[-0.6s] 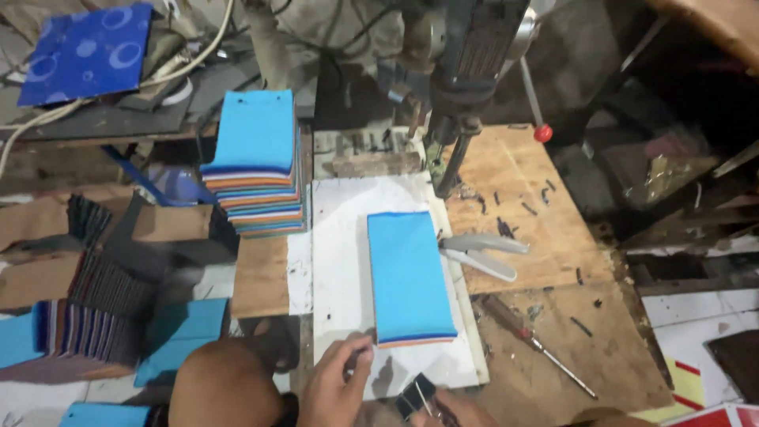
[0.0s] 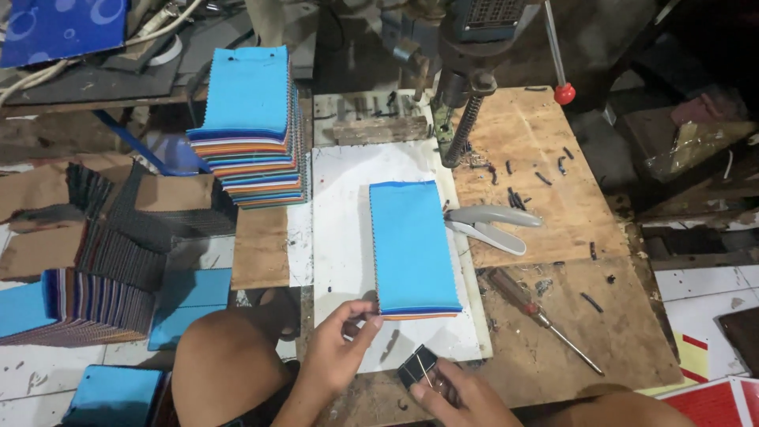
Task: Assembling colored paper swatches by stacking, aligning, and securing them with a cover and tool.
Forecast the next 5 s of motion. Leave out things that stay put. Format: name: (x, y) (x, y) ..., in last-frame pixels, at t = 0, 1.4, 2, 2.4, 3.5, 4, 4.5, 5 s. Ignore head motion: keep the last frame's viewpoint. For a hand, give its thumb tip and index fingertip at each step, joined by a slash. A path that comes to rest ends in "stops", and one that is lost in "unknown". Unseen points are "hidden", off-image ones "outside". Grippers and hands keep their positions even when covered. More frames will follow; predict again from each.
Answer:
black binder clip: (419, 368) (400, 310) (403, 228) (510, 313) hidden (398, 339) (383, 333) (392, 323)
left hand: (378, 318)/(375, 310) (362, 323)/(373, 314) (369, 322)/(375, 318) (371, 314)/(380, 314) unknown
right hand: (412, 381)/(416, 387) (439, 303)/(435, 301) (427, 246)/(428, 226) (500, 333)/(499, 321) unknown

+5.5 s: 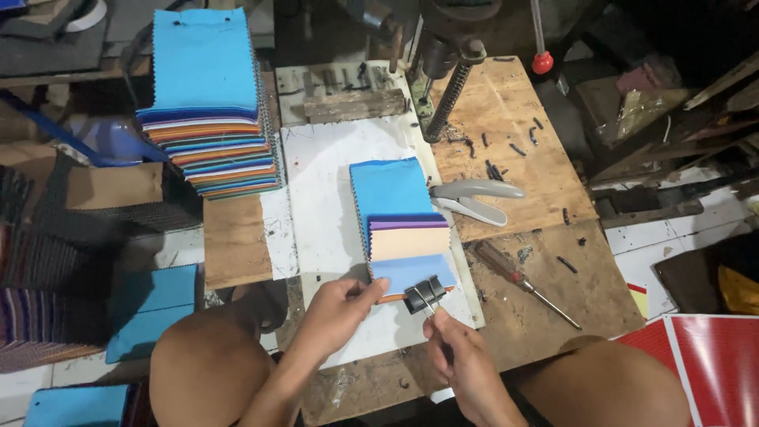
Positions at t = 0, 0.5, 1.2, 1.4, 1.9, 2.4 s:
blue-topped fabric swatch booklet: (401, 229) (400, 229) (398, 229) (399, 228) (406, 234) (402, 263)
left hand: (387, 279)/(367, 312) (388, 283)/(370, 314) (385, 287)/(369, 309) (401, 271)/(359, 213) (388, 190)/(382, 163) (346, 208)/(333, 210)
right hand: (438, 308)/(425, 339) (427, 304)/(411, 334) (425, 295)/(400, 330) (449, 294)/(438, 319) (502, 208)/(515, 180) (464, 193)/(479, 188)

